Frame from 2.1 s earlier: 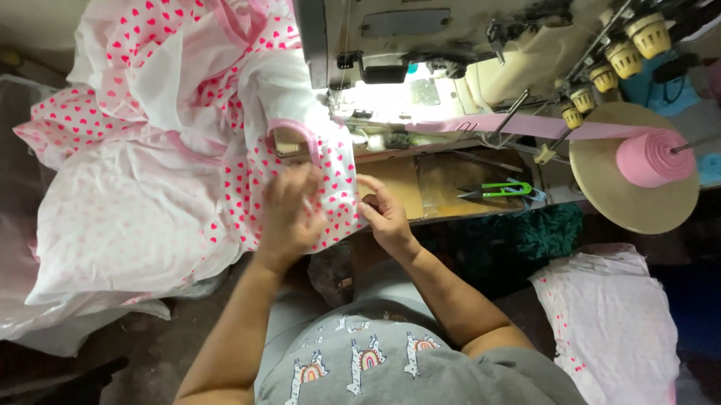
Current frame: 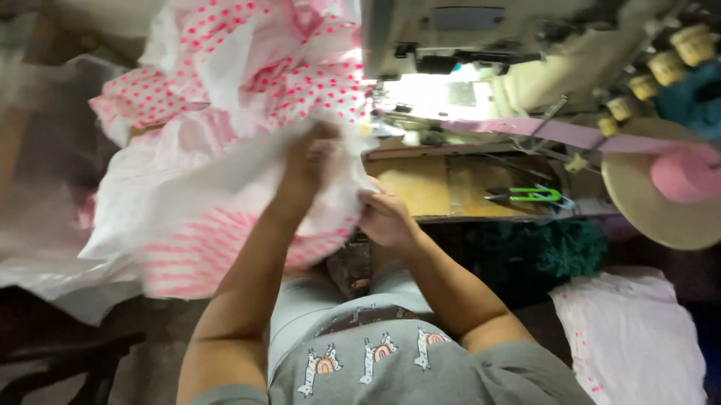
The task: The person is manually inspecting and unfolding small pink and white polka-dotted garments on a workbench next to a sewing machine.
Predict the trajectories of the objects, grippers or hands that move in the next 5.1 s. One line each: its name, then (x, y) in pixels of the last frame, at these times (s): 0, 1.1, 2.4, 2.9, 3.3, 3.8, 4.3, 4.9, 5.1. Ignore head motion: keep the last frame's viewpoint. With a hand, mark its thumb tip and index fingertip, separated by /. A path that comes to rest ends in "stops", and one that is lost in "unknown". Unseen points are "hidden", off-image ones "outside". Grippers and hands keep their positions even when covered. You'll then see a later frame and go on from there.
white garment with pink hearts: (254, 208) (342, 159) (316, 90) (310, 100) stops
white garment with pink hearts: (146, 186) (146, 186) (146, 186) (170, 196) (156, 191) (163, 193) (169, 195) (260, 192) (320, 185)
left hand: (303, 141)/(303, 127) (323, 149)/(308, 125) (315, 99)/(307, 69) (196, 261)/(190, 259) (196, 245)/(190, 245) (179, 264)/(179, 266) (201, 247)/(192, 247) (280, 149)/(278, 139) (359, 145)/(370, 127)
right hand: (357, 199)/(349, 178) (402, 201)/(401, 206) (372, 145)/(367, 124) (260, 210)/(251, 205) (234, 193)/(223, 185) (228, 201)/(227, 186) (229, 209)/(227, 186) (326, 205)/(322, 193) (386, 192)/(383, 193)

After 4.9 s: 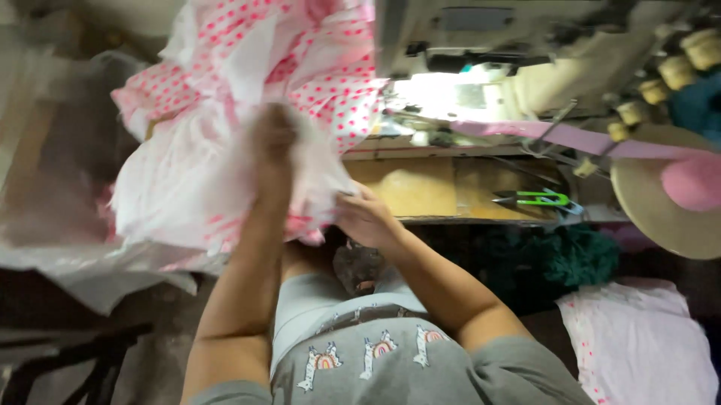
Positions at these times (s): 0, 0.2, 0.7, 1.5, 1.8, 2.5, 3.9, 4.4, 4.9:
white garment with pink hearts: (270, 180) (325, 178) (338, 171) (330, 161) (336, 154) (334, 139) (308, 86) (295, 56) (285, 76)
white garment with pink hearts: (158, 197) (158, 197) (158, 197) (158, 197) (158, 197) (158, 197) (158, 197) (158, 197) (201, 178)
left hand: (292, 140)/(291, 130) (369, 140)/(380, 123) (373, 119)/(379, 99) (285, 152)/(276, 125) (366, 134)/(364, 114) (356, 209)/(364, 163) (304, 88)/(267, 70) (246, 9)/outside (229, 203)/(221, 191)
right hand: (334, 198)/(330, 186) (393, 188)/(390, 189) (408, 181)/(403, 178) (403, 204)/(404, 203) (394, 203)/(393, 203) (384, 183)/(383, 172) (402, 176)/(395, 163) (396, 184)/(391, 178) (358, 188)/(349, 184)

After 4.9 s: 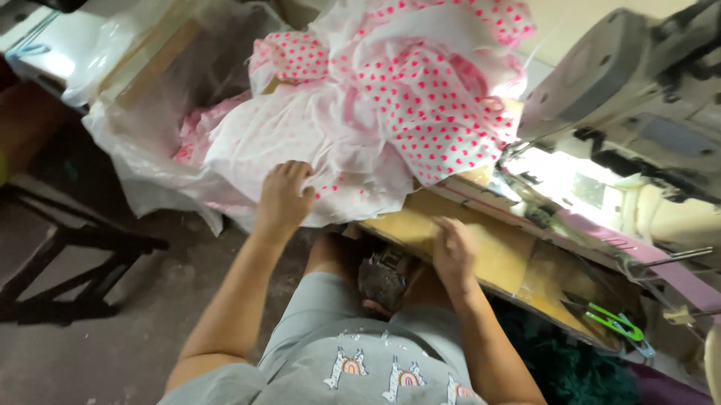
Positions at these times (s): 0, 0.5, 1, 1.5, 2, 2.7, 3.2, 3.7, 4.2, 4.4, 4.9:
white garment with pink hearts: (299, 152) (297, 151) (287, 150) (294, 149) (289, 158) (422, 199) (417, 213) (431, 220) (442, 214) (445, 199) (456, 177)
left hand: (312, 186)/(311, 172) (308, 207)/(306, 207) (296, 199)/(292, 195) (321, 193)/(319, 189) (244, 155)/(239, 142) (462, 182)/(483, 167) (477, 188)/(488, 169) (496, 193)/(500, 167) (416, 207)/(418, 185) (451, 156)/(445, 131) (450, 225)/(466, 205)
right hand: (439, 229)/(433, 221) (343, 184)/(345, 157) (364, 154)/(360, 141) (367, 157)/(365, 147) (324, 180)/(320, 172) (455, 213)/(466, 184) (468, 228)/(485, 196) (492, 242)/(490, 241) (488, 252)/(491, 253) (476, 248)/(476, 252) (478, 248)/(489, 225)

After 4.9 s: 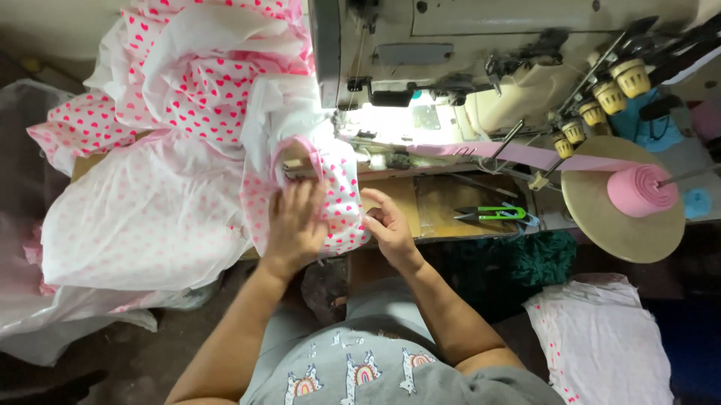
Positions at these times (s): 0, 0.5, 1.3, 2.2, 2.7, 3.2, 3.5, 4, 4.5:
white garment with pink hearts: (299, 169) (292, 159) (243, 84) (231, 137) stops
white garment with pink hearts: (141, 214) (141, 214) (141, 214) (141, 214) (160, 225) (152, 216) (152, 224) (188, 227) (288, 197)
left hand: (322, 213)/(323, 188) (285, 165)/(304, 147) (203, 49)/(189, 21) (258, 270)/(258, 240) (221, 289)/(220, 266) (203, 257)/(201, 268) (182, 292)/(182, 287) (230, 164)/(222, 144) (297, 146)/(295, 145)
right hand: (362, 218)/(361, 192) (357, 175)/(347, 164) (355, 212)/(346, 204) (377, 224)/(370, 220) (377, 248)/(368, 242) (240, 237)/(233, 212) (234, 210)/(209, 194) (320, 228)/(312, 218) (367, 200)/(367, 189)

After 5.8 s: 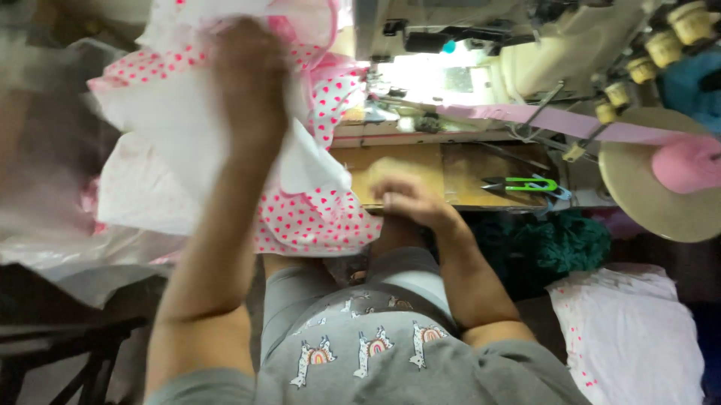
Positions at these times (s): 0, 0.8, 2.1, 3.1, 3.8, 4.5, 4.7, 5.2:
white garment with pink hearts: (265, 152) (336, 159) (340, 140) (336, 104) (295, 84) stops
white garment with pink hearts: (141, 191) (141, 191) (141, 191) (141, 191) (168, 169) (126, 177) (134, 179) (131, 188)
left hand: (266, 63)/(268, 55) (353, 113)/(354, 101) (328, 104)/(305, 73) (317, 95)/(333, 90) (236, 186)/(234, 184) (249, 214)/(245, 205) (240, 209)/(240, 215) (201, 198)/(191, 198)
right hand: (384, 198)/(374, 192) (382, 170)/(383, 170) (391, 172)/(391, 179) (387, 126)/(379, 114) (383, 186)/(374, 179) (280, 171)/(265, 154) (280, 175)/(266, 156) (245, 184)/(240, 152)

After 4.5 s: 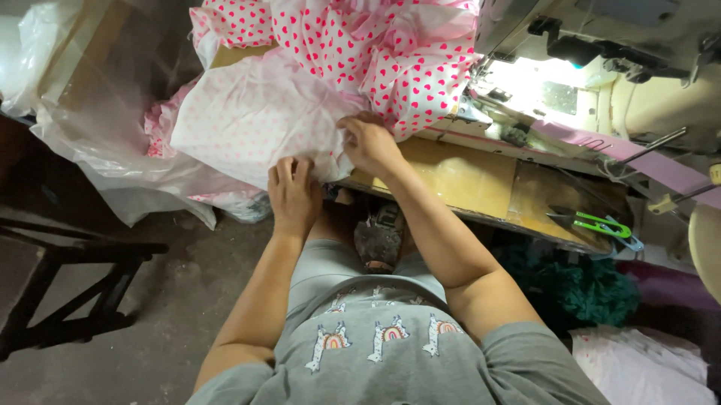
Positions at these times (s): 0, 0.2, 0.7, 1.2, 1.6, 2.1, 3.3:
white garment with pink hearts: (259, 118) (264, 120) (258, 125) (274, 146) (409, 150) (428, 149) (428, 116)
left hand: (309, 180)/(308, 171) (302, 173)/(300, 179) (272, 153)/(264, 151) (349, 102)/(330, 83) (450, 122)/(458, 101) (466, 113)/(463, 94) (405, 161)/(423, 137)
right hand: (348, 146)/(338, 126) (347, 151)/(338, 128) (312, 151)/(317, 118) (398, 177)/(397, 160) (469, 185)/(465, 188) (476, 170)/(473, 172) (464, 164)/(473, 142)

